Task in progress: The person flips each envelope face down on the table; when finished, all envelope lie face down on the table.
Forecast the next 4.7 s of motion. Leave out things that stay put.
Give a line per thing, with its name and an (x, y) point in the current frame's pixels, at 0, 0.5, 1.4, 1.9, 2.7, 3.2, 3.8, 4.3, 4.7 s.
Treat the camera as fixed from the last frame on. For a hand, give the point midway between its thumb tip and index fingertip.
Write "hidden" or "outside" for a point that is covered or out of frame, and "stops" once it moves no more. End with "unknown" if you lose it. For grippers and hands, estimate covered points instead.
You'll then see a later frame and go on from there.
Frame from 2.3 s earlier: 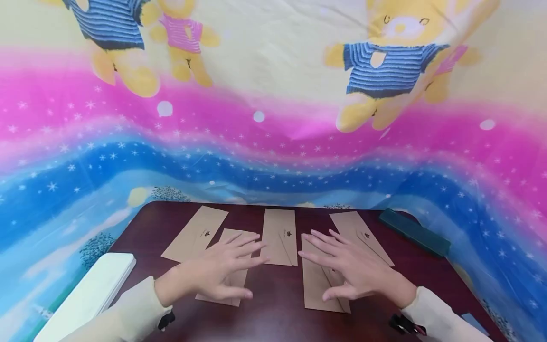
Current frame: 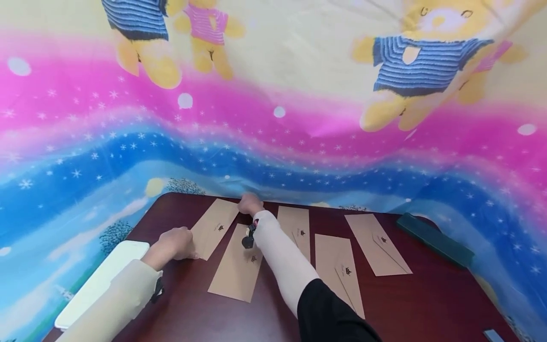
left hand: (194, 255) (194, 257) (206, 236) (209, 238) (207, 238) (204, 236) (191, 234) (184, 252) (178, 257)
right hand: (243, 207) (233, 200) (219, 191) (217, 189) (222, 208) (223, 206) (228, 201) (231, 196) (230, 201)

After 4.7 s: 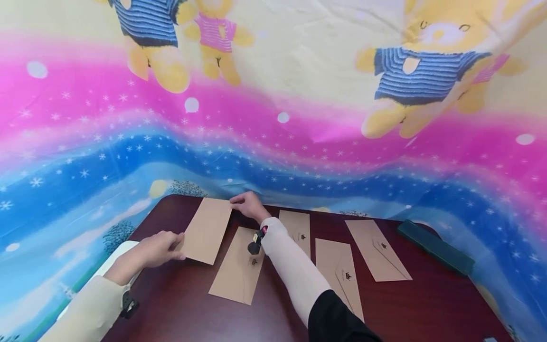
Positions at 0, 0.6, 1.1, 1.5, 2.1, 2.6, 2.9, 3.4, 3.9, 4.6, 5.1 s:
brown paper envelope: (238, 266) (238, 266) (238, 266) (238, 266) (244, 265) (244, 266) (245, 265) (246, 265) (249, 261) stops
left hand: (181, 258) (190, 255) (210, 265) (228, 289) (225, 298) (225, 300) (224, 300) (229, 297) (237, 294) (247, 289) (249, 287)
right hand: (232, 204) (233, 219) (263, 213) (269, 235) (268, 245) (272, 232) (269, 236) (269, 234) (270, 226) (263, 217) (256, 216)

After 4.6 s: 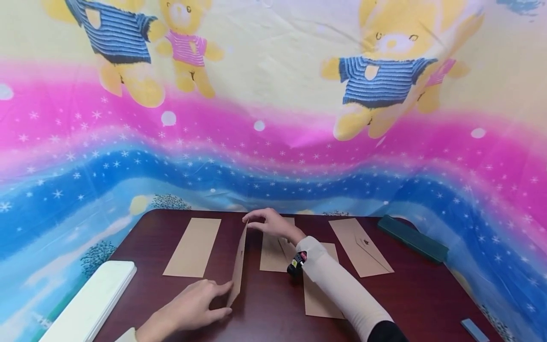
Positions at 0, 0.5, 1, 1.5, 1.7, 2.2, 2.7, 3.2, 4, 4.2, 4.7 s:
brown paper envelope: (238, 266) (235, 266) (235, 266) (235, 266) (235, 267) (235, 266) (235, 266) (234, 266) (230, 264) (228, 263) (228, 257)
left hand: (235, 298) (236, 295) (233, 278) (238, 284) (237, 284) (238, 284) (237, 284) (236, 286) (230, 285) (227, 283) (220, 280)
right hand: (247, 224) (240, 223) (239, 223) (238, 224) (238, 224) (240, 230) (240, 239) (239, 242) (239, 240) (240, 236) (245, 228)

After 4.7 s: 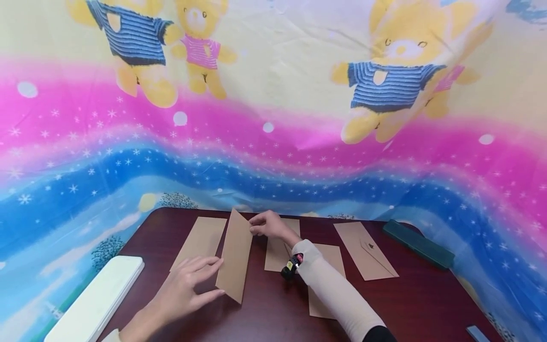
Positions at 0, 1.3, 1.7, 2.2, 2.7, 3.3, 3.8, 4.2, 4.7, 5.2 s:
left hand: (226, 277) (226, 268) (223, 271) (227, 269) (271, 273) (271, 279) (271, 280) (269, 282) (271, 281) (276, 274)
right hand: (251, 228) (260, 225) (257, 229) (265, 224) (298, 223) (293, 227) (297, 225) (298, 228) (296, 222) (290, 213)

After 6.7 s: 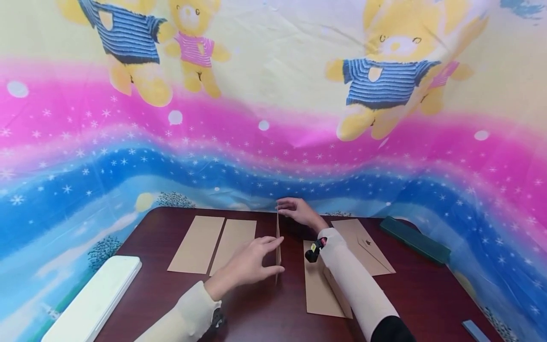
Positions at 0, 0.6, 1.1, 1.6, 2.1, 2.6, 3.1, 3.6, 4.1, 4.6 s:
left hand: (286, 254) (287, 255) (285, 255) (285, 255) (280, 253) (275, 256) (270, 260) (268, 266) (259, 278) (260, 279)
right hand: (279, 207) (279, 217) (277, 224) (278, 223) (286, 220) (290, 219) (293, 217) (294, 216) (289, 225) (288, 230)

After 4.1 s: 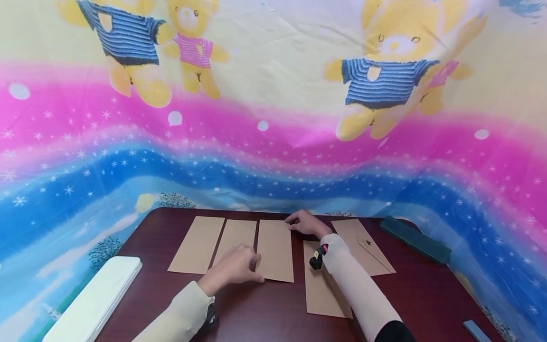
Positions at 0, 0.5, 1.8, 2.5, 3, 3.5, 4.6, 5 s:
brown paper envelope: (326, 278) (326, 278) (327, 277) (327, 276) (326, 271) (318, 267) stops
left hand: (259, 278) (260, 279) (312, 311) (311, 313) (314, 301) (316, 296) (328, 282) (328, 286)
right hand: (289, 225) (288, 230) (335, 248) (337, 243) (331, 233) (318, 226) (314, 225) (314, 229)

